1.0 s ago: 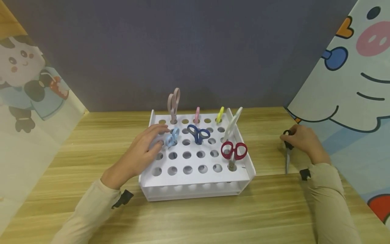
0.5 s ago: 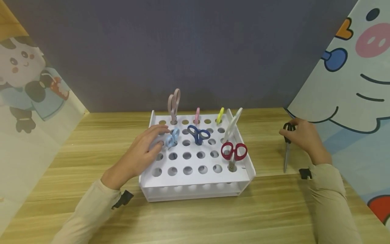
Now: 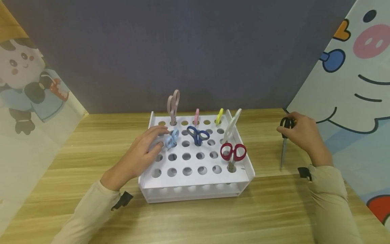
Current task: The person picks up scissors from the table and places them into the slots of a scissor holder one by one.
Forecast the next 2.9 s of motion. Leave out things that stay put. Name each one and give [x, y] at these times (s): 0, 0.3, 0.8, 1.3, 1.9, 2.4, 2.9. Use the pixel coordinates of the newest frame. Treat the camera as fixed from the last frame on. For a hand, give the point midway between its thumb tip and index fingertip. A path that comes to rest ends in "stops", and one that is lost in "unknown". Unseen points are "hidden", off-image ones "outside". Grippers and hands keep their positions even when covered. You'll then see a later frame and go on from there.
black-handled scissors: [285, 140] [284, 137] [282, 131] [276, 128] [277, 123] [259, 135] [188, 155]
right hand: [285, 122] [285, 118] [286, 114] [283, 112] [292, 106] [282, 124] [196, 146]

